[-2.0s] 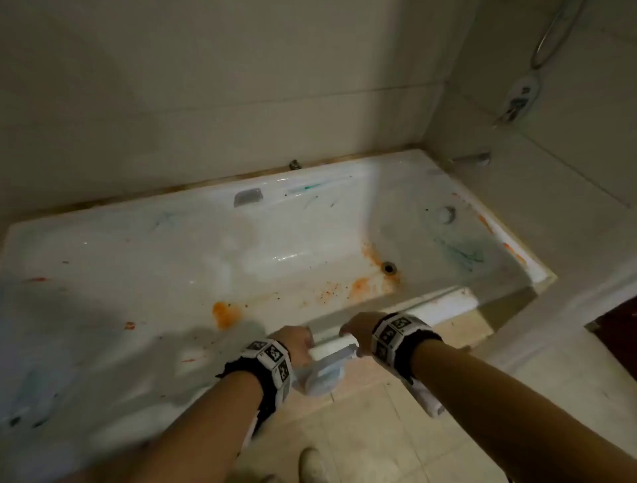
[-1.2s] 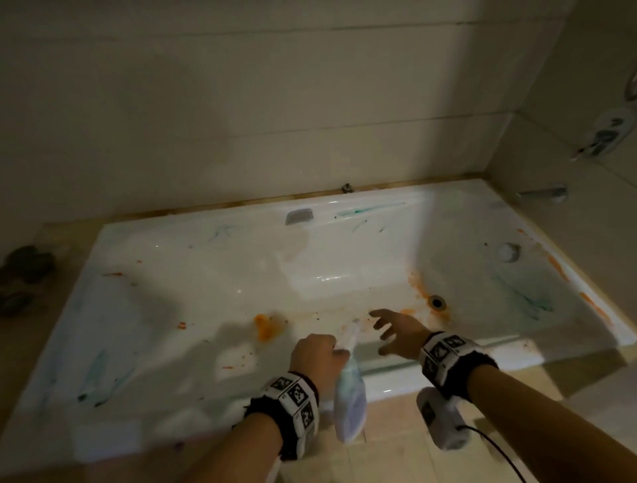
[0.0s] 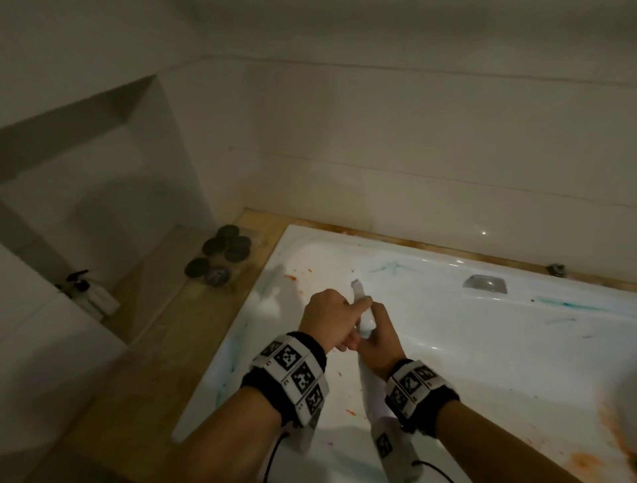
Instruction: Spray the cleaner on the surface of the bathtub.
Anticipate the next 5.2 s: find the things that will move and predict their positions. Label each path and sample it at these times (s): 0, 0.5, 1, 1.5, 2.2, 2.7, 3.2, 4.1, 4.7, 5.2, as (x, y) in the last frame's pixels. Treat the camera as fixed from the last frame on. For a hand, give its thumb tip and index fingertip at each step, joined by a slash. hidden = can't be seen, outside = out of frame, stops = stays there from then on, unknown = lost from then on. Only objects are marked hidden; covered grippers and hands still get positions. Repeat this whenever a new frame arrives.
white translucent spray bottle: (366, 337) (341, 284) (326, 264) (320, 260) (318, 266) (319, 268) (317, 279) (315, 300) (315, 304) (305, 311)
left hand: (365, 294)/(358, 323) (245, 303)/(240, 303) (256, 320)/(243, 304) (251, 338)/(243, 316) (248, 336)/(244, 318) (246, 331)/(243, 318) (250, 332)/(243, 317) (248, 334)/(243, 318) (249, 334)/(243, 318) (244, 342)/(238, 320)
right hand: (346, 335)/(358, 311) (315, 255)/(326, 239) (304, 238)/(317, 236) (297, 239)/(309, 237) (294, 247)/(308, 236) (294, 251)/(307, 239) (290, 266)/(301, 256) (286, 293)/(293, 279) (286, 296)/(293, 285) (278, 309)/(285, 294)

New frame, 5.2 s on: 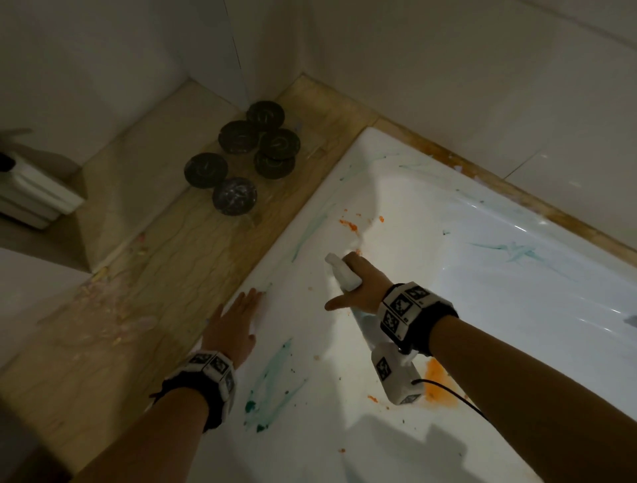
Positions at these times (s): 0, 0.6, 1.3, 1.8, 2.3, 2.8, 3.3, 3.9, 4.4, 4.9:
white translucent spray bottle: (368, 321) (336, 358) (312, 412) (300, 469) outside outside outside (420, 392) (433, 296) (434, 281)
left hand: (256, 327)/(254, 285) (230, 374)/(208, 332) (212, 443)/(154, 411) (192, 477)/(160, 431) outside/(190, 467) outside outside/(356, 480) (509, 372)/(441, 333) (478, 270)/(466, 259) (472, 248)/(462, 243)
right hand: (322, 302)/(339, 273) (291, 347)/(305, 317) (262, 406)/(276, 364) (246, 476)/(261, 423) outside/(251, 473) outside/(286, 482) (300, 482)/(337, 400) (446, 410)/(453, 365) (565, 345)/(574, 334) (546, 323)/(549, 307)

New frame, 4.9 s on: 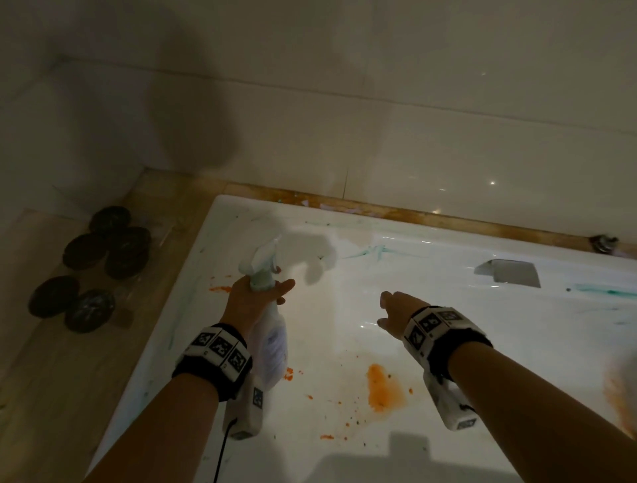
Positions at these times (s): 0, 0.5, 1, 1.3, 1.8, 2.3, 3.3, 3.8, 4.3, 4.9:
white translucent spray bottle: (267, 324) (267, 331) (247, 342) (240, 351) (225, 374) (208, 431) outside outside outside outside
left hand: (290, 282)/(278, 282) (290, 288)/(281, 286) (270, 302)/(256, 307) (262, 314)/(249, 319) (252, 342)/(238, 345) (237, 403)/(227, 392) outside outside outside outside
right hand: (378, 315)/(384, 298) (380, 318)/(386, 303) (377, 323)/(384, 308) (365, 316)/(371, 297) (357, 325)/(365, 304) (342, 342)/(350, 316) (329, 416)/(336, 375) (346, 434)/(350, 387) (345, 474)/(349, 420) outside

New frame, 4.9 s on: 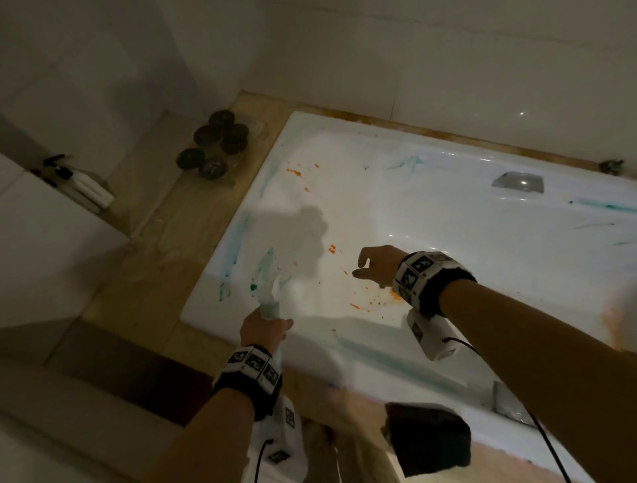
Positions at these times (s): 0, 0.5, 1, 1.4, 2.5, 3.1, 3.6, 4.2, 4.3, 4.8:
white translucent spray bottle: (272, 342) (299, 345) (298, 328) (320, 306) (427, 447) (419, 421) (460, 438) (517, 447) (525, 451) (582, 482)
left hand: (290, 317)/(281, 327) (322, 316)/(310, 317) (326, 346)/(304, 307) (334, 315)/(313, 290) (291, 363)/(293, 358) (322, 366)/(326, 358) (354, 399)/(349, 388) (408, 405)/(409, 394) (414, 402)/(417, 392) (472, 409)/(470, 400)
right hand: (352, 272)/(361, 263) (297, 315)/(288, 279) (299, 284)/(288, 243) (294, 287)/(312, 250) (379, 393)/(380, 375) (389, 406)/(392, 382) (437, 445)/(436, 404) (495, 458)/(497, 423) (504, 464)/(505, 423) outside/(542, 434)

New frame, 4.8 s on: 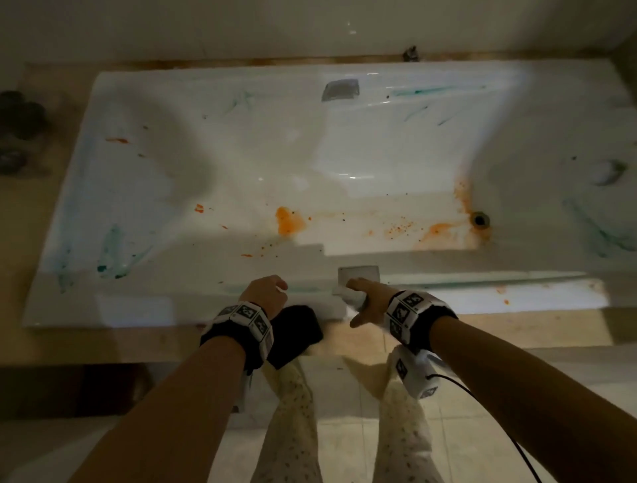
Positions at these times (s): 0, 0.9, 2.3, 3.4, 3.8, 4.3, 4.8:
white translucent spray bottle: (368, 311) (462, 306) (599, 299) outside outside outside outside
left hand: (279, 292)/(285, 286) (375, 279)/(373, 273) (488, 285)/(476, 276) (591, 276)/(578, 272) (614, 262)/(601, 259) (616, 259)/(603, 256) (618, 255)/(605, 252)
right hand: (348, 322)/(344, 289) (452, 316)/(437, 290) (586, 305)/(573, 291) outside outside outside outside

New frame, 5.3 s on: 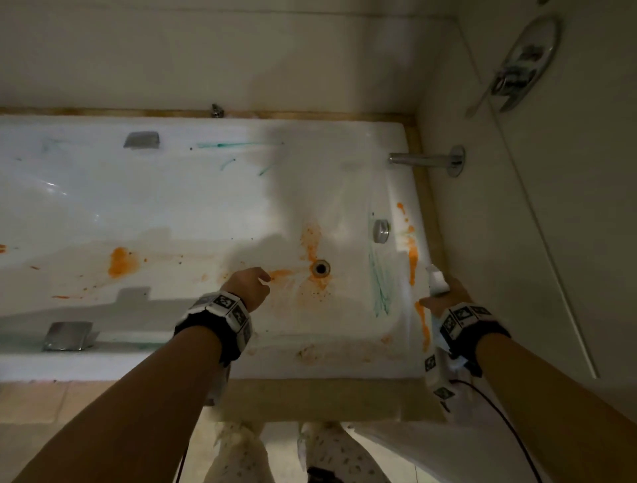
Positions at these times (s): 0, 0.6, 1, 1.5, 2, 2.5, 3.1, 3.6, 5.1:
white translucent spray bottle: (441, 334) (444, 282) (426, 251) (389, 152) (391, 143) (351, 134) (311, 129) (288, 126) (350, 208)
left hand: (263, 285)/(268, 279) (273, 228)/(280, 224) (279, 200)/(286, 198) (283, 174)/(291, 175) (267, 167)/(275, 170) (253, 172)/(261, 173) (237, 177)/(244, 178) (234, 182)/(242, 182) (257, 198)/(263, 199)
right hand: (423, 300)/(432, 285) (419, 247)/(438, 235) (401, 211)/(430, 197) (373, 108)/(399, 106) (367, 107)/(395, 102) (318, 99)/(340, 93) (280, 94)/(299, 84) (252, 97)/(265, 79) (325, 188)/(341, 179)

